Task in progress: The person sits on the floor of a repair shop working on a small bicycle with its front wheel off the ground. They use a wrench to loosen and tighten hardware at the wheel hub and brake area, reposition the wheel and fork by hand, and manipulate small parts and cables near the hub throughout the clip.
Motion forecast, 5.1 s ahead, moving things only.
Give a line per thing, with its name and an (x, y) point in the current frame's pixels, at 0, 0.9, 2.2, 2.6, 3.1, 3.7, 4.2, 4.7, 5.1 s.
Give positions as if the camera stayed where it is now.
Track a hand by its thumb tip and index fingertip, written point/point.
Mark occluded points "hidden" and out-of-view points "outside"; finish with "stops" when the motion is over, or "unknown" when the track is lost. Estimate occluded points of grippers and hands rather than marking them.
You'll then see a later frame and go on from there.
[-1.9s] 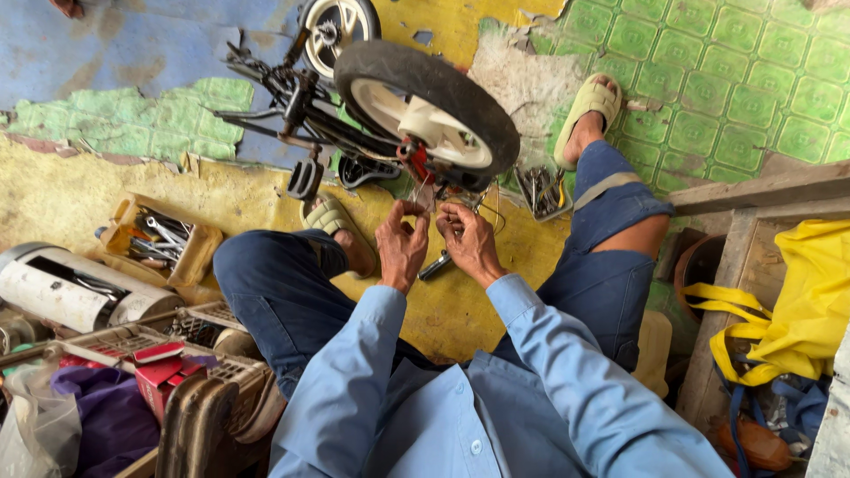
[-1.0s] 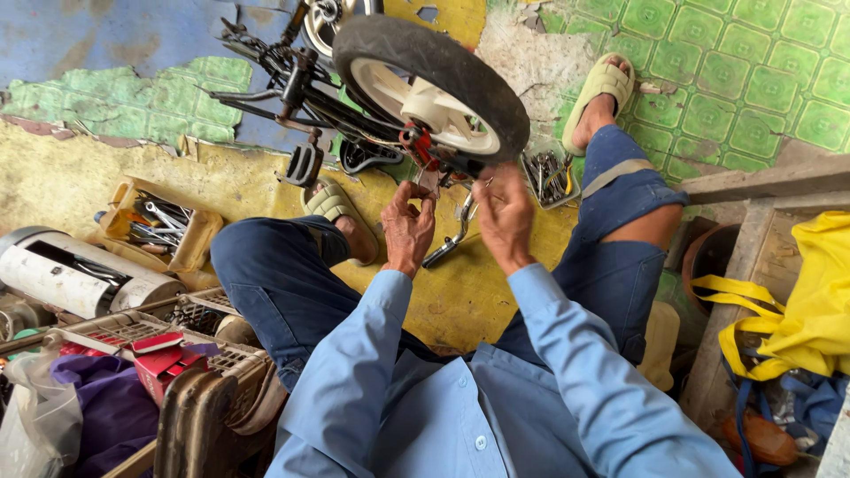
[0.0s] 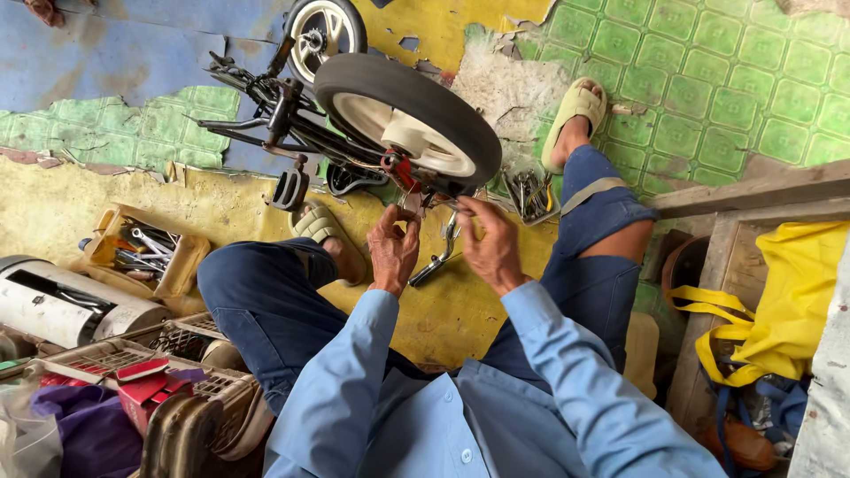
right hand: (461, 213)/(463, 199) (429, 202)/(430, 199) (453, 220)/(446, 220) (438, 214)/(438, 220) (436, 210)/(433, 214) (438, 210)/(428, 217) (434, 208)/(429, 217) (442, 206)/(437, 214) (436, 212)/(432, 217)

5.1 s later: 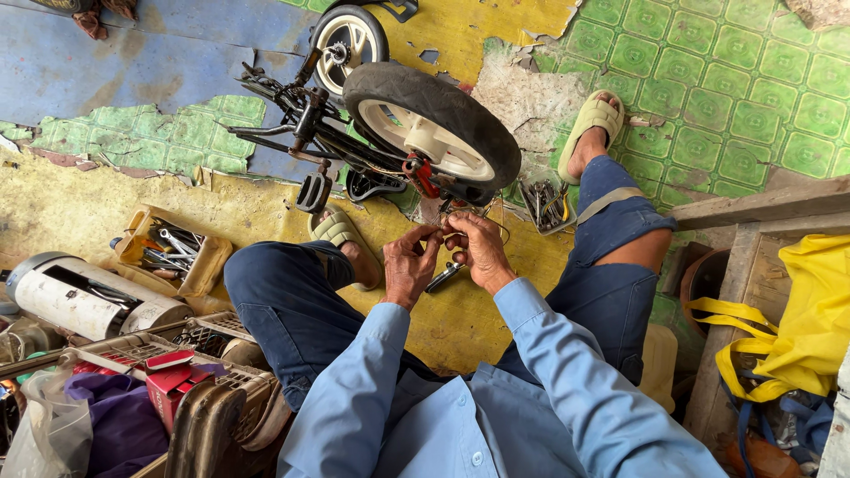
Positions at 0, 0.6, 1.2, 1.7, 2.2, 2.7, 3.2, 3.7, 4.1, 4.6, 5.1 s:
left hand: (437, 232)/(438, 228) (440, 236)/(439, 233) (410, 218)/(413, 216) (412, 222)/(414, 225) (427, 225)/(427, 233) (415, 210)/(417, 221) (430, 209)/(427, 218) (435, 212)/(425, 224) (432, 217)/(431, 211) (439, 250)/(435, 236) (434, 232)/(432, 219)
right hand: (453, 218)/(449, 223) (447, 220)/(446, 226) (445, 224)/(445, 219) (430, 215)/(433, 218) (440, 227)/(444, 228) (454, 222)/(461, 220) (441, 248)/(447, 249) (467, 231)/(469, 236) (456, 257)/(454, 265) (450, 231)/(444, 239) (447, 225)/(443, 229)

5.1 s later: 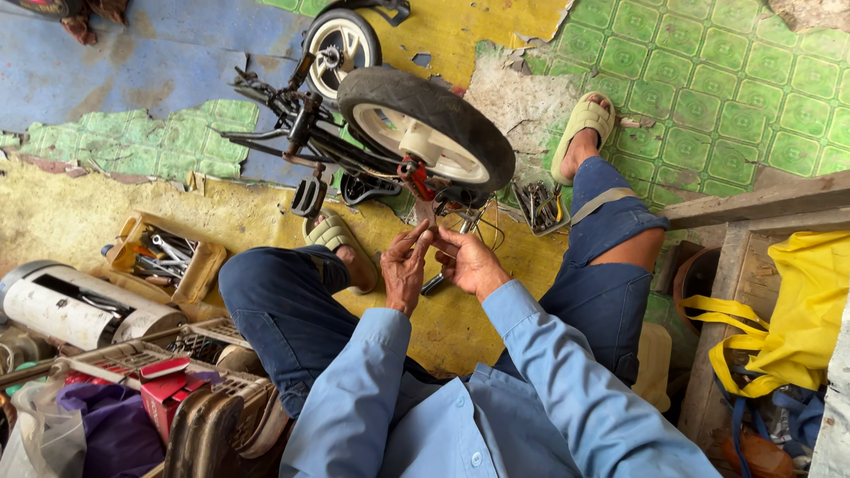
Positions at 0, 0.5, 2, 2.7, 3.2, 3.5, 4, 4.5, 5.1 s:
thin brake cable: (434, 227) (430, 236) (443, 211) (440, 213) (431, 219) (432, 221) (436, 218) stops
left hand: (430, 235)/(427, 222) (421, 229)/(429, 227) (414, 225)/(416, 211) (405, 213)/(402, 218) (418, 221)/(417, 218) (423, 224)/(421, 223) (429, 231)/(430, 216) (437, 222)/(438, 211) (439, 228)/(437, 217)
right hand: (442, 227)/(438, 232) (433, 265)/(423, 258) (475, 219)/(476, 210) (459, 213)/(464, 201) (443, 216)/(434, 210) (446, 223)/(433, 219) (456, 238)/(435, 224) (444, 219)/(443, 207) (448, 228)/(451, 220)

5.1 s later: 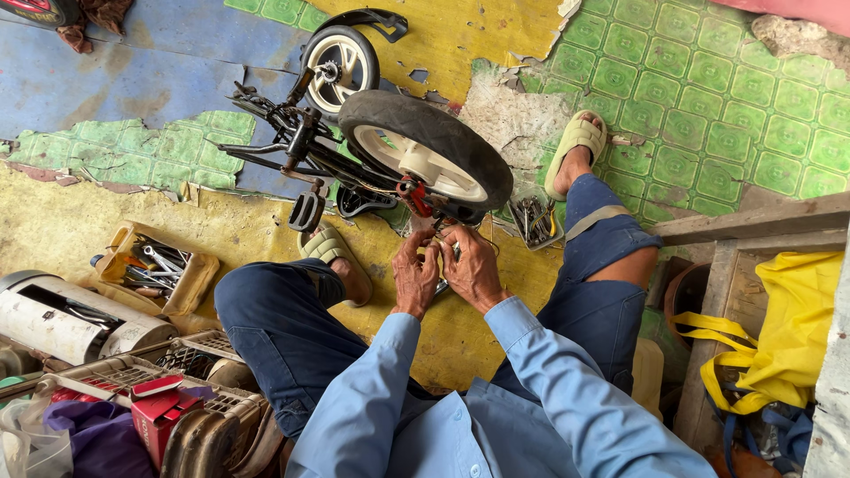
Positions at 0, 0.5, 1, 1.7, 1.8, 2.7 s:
thin brake cable: (437, 232) (438, 238) (433, 241) (427, 259) (426, 262) (411, 271)
left hand: (435, 242)/(433, 231) (438, 242)/(431, 237) (438, 225)/(434, 225) (421, 230)/(421, 239) (422, 237)/(423, 242) (424, 221)/(427, 230)
right hand: (444, 243)/(447, 235) (434, 258)/(440, 251) (432, 263)/(433, 259) (437, 301)/(437, 297) (437, 302)/(435, 299) (414, 327)/(418, 327)

